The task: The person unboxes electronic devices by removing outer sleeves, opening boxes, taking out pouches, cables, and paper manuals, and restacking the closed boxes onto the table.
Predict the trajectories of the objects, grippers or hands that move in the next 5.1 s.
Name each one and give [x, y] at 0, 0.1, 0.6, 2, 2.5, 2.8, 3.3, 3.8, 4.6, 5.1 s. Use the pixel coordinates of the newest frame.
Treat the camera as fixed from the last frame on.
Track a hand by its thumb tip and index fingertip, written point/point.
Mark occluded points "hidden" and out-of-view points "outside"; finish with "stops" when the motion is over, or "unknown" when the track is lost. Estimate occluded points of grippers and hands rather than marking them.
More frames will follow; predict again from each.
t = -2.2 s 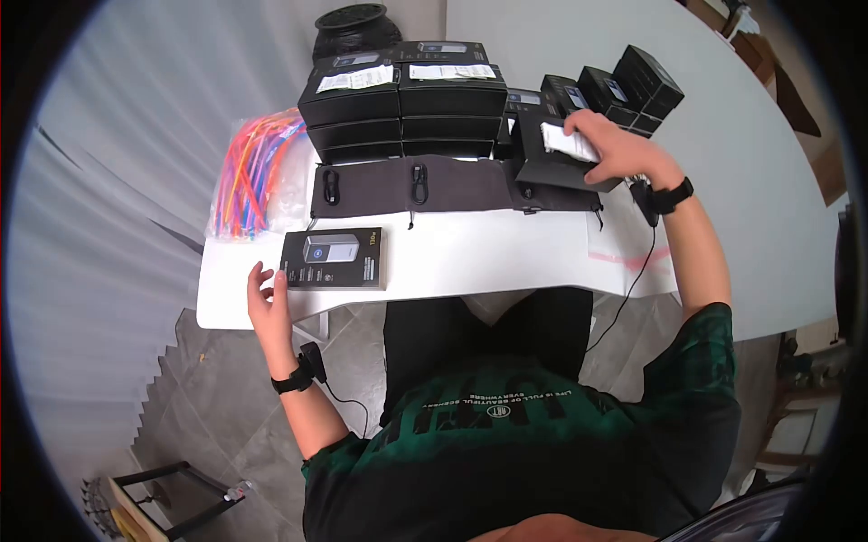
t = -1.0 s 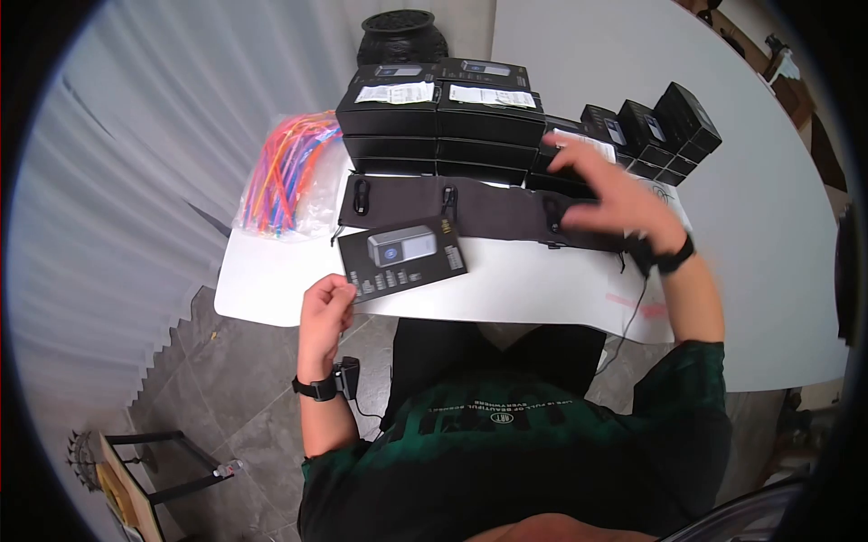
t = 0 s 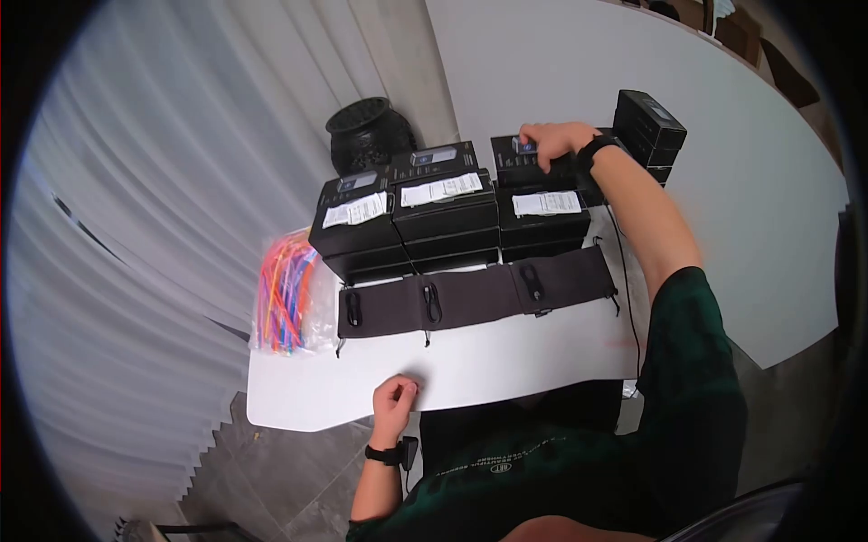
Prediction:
black printed box sleeve: [532, 154] [523, 161] [522, 171] stops
black printed box sleeve: [610, 147] [610, 147] [610, 147] [619, 291] [462, 391] [461, 391] [438, 400] [367, 391] [353, 479] [353, 479]
black inner box: hidden hidden hidden hidden hidden hidden [512, 379] [487, 377] [489, 388] [483, 389]
left hand: [413, 384]/[416, 388] [413, 384]/[417, 388] [412, 383]/[415, 389] [416, 387]/[422, 389] [423, 395]/[415, 380] [421, 396]/[414, 381] [398, 395]/[398, 377] [322, 399]/[310, 386] [463, 409]/[447, 329] [419, 405]/[416, 384]
right hand: [548, 171]/[526, 142] [540, 176]/[518, 149] [531, 165]/[525, 148] [635, 340]/[652, 285] [504, 418]/[485, 386] [514, 414]/[517, 349] [526, 415]/[518, 352] [535, 410]/[528, 347] [533, 409]/[536, 339] [537, 404]/[516, 376]

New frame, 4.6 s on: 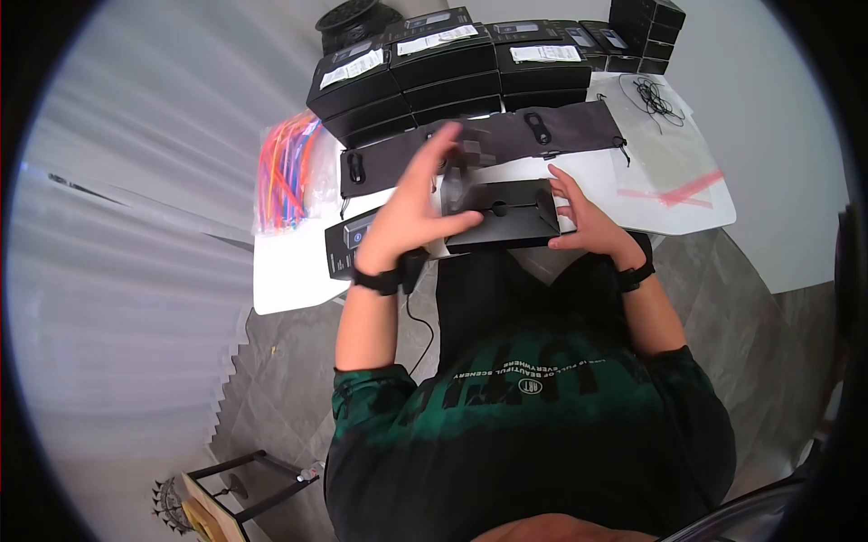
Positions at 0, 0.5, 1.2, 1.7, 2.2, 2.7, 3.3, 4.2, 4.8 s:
black inner box: [502, 214] [496, 216] [499, 221] [499, 211] [498, 214] [500, 216] [499, 209] [491, 198] [491, 198]
gray fabric pouch: hidden hidden [496, 217] [496, 217] [496, 217] [489, 219] [488, 213] [502, 219] [490, 249]
left hand: [475, 222]/[451, 132] [428, 230]/[423, 207] [471, 254]/[477, 217] [467, 259]/[456, 184] [464, 255]/[461, 178] [463, 253]/[455, 175] [465, 250]/[454, 173] [489, 196]/[502, 169] [415, 263]/[422, 235]
right hand: [551, 246]/[547, 169] [555, 240]/[530, 202] [545, 236]/[533, 214] [551, 231]/[554, 188] [535, 213]/[521, 198] [523, 217]/[516, 204] [521, 206]/[518, 201] [557, 218]/[507, 202] [563, 206]/[533, 210]

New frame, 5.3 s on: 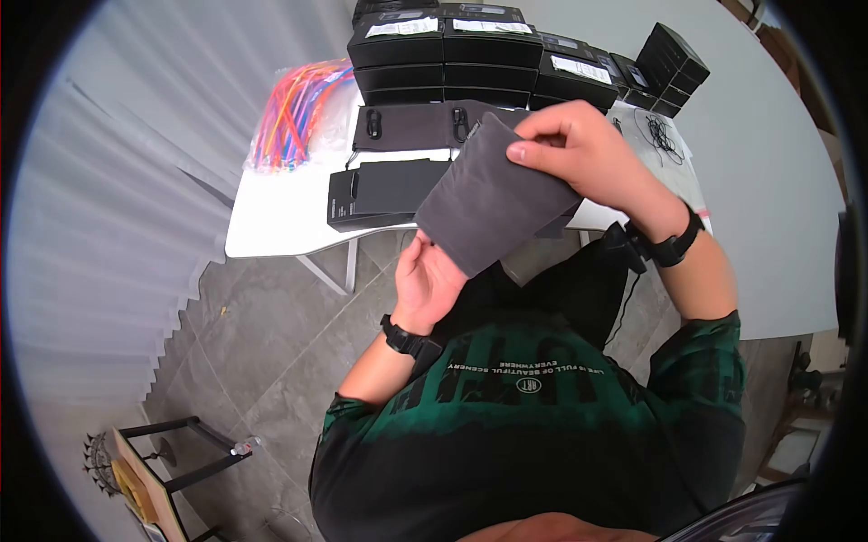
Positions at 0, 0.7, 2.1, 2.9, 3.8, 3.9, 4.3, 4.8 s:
gray fabric pouch: [496, 194] [633, 151] [654, 175] [667, 245] [698, 166] [682, 153] [631, 128] [596, 132]
coiled black cable: hidden [470, 231] [580, 142] hidden hidden hidden hidden hidden
left hand: [418, 234]/[445, 208] [459, 231]/[483, 212] [622, 167]/[627, 163] [586, 204]/[600, 196] [692, 114]/[689, 124] [681, 100]/[682, 105] [598, 104]/[611, 87] [552, 129]/[552, 125]
right hand: [512, 149]/[521, 155] [687, 138]/[677, 130] [687, 138]/[679, 134] [736, 234]/[729, 216] [696, 201]/[673, 155] [672, 208]/[644, 169] [664, 143]/[661, 127] [622, 141]/[619, 128]

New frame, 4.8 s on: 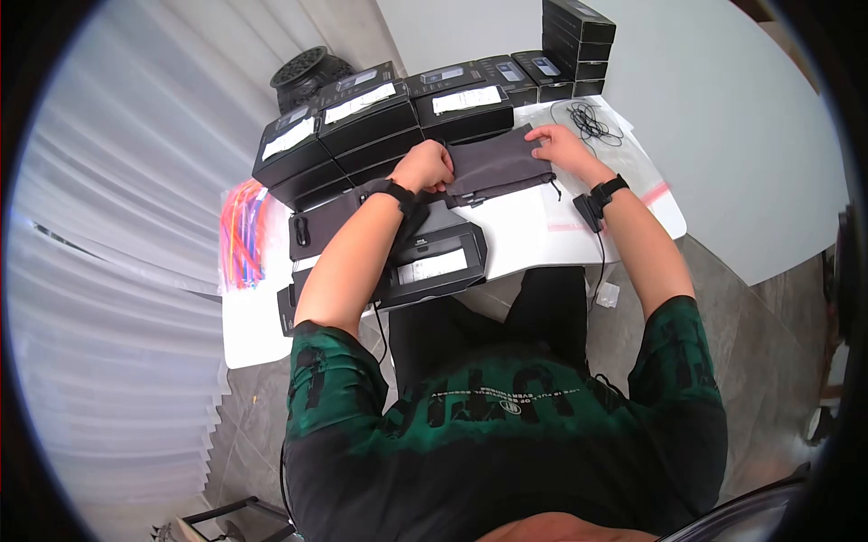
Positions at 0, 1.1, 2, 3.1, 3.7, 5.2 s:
black inner box: [433, 264] [433, 264] [419, 264] [406, 275] [411, 265] [410, 260]
white paper manual: [431, 267] [431, 267] [431, 267] [421, 265] [478, 240] [481, 283]
left hand: [449, 180]/[448, 175] [464, 180]/[454, 137] [391, 348]/[389, 319] [389, 333]/[375, 306] [384, 300]/[338, 273] [381, 297]/[364, 277]
right hand: [533, 156]/[526, 142] [469, 148]/[461, 143] [482, 268]/[460, 216] [429, 271]/[423, 265] [470, 245]/[456, 218] [479, 293]/[482, 286]

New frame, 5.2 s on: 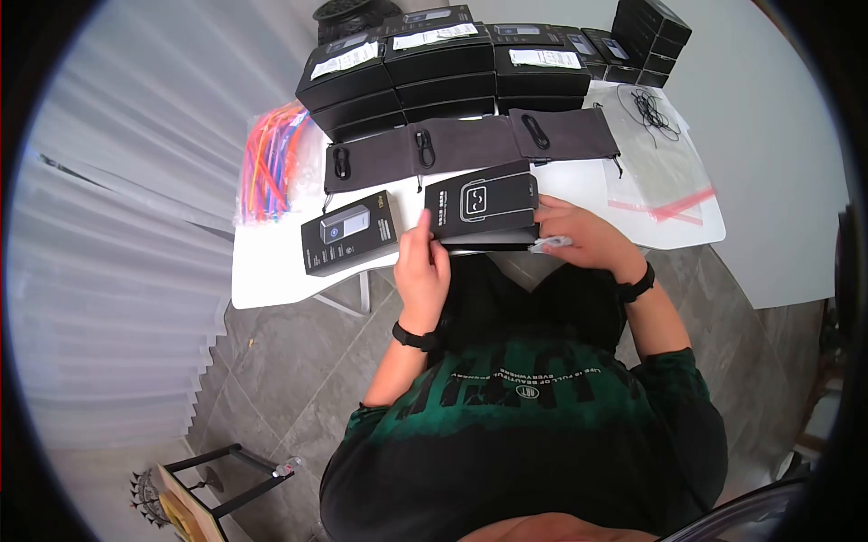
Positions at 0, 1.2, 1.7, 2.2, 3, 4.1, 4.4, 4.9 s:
white paper manual: [549, 244] [543, 261] [556, 265] [517, 256] [502, 270] [486, 246] [488, 213] [484, 208]
left hand: [436, 243]/[423, 217] [456, 246]/[451, 224] [456, 248]/[451, 224] [512, 277]/[509, 264] [495, 278]/[501, 270] [465, 246]/[437, 214] [466, 220]/[450, 180] [469, 233]/[460, 206]
right hand: [547, 254]/[551, 247] [554, 262]/[549, 250] [556, 270]/[555, 262] [514, 264]/[509, 250] [506, 277]/[499, 240] [517, 257]/[511, 229] [514, 216]/[505, 189] [517, 215]/[511, 205]

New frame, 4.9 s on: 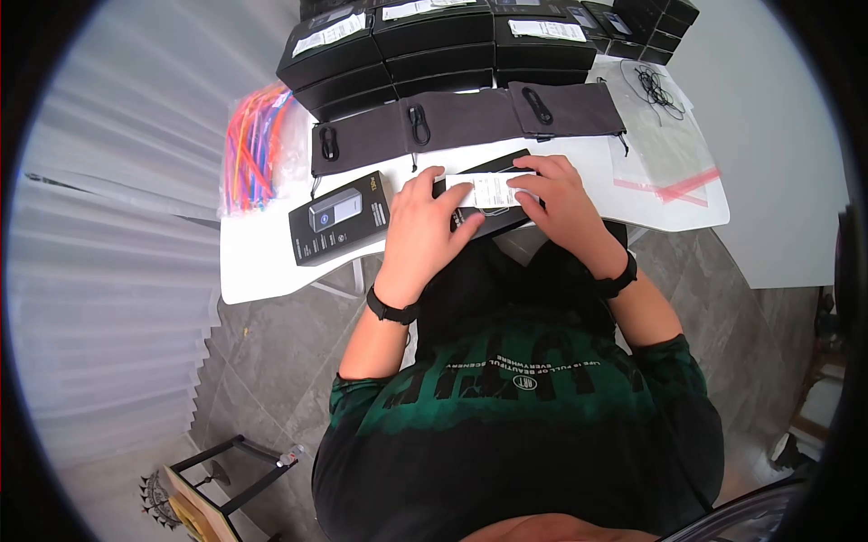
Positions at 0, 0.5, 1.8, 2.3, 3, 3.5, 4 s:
black printed box sleeve: [340, 217] [340, 217] [344, 219] [343, 221] [352, 220] [475, 81] outside
black inner box: [488, 195] [487, 196] [556, 79] [544, 9] outside stops
white paper manual: [488, 190] [487, 192] [563, 61] outside outside stops
left hand: [472, 216]/[462, 187] [475, 229]/[467, 193] [326, 271]/[280, 214] [326, 266]/[286, 210] [331, 269]/[295, 211] [409, 215]/[366, 146] [409, 227]/[405, 223]
right hand: [523, 196]/[516, 185] [529, 195]/[517, 186] [601, 105]/[548, 42] [576, 22]/outside [488, 81]/[434, 20] [536, 118]/[440, 20] outside

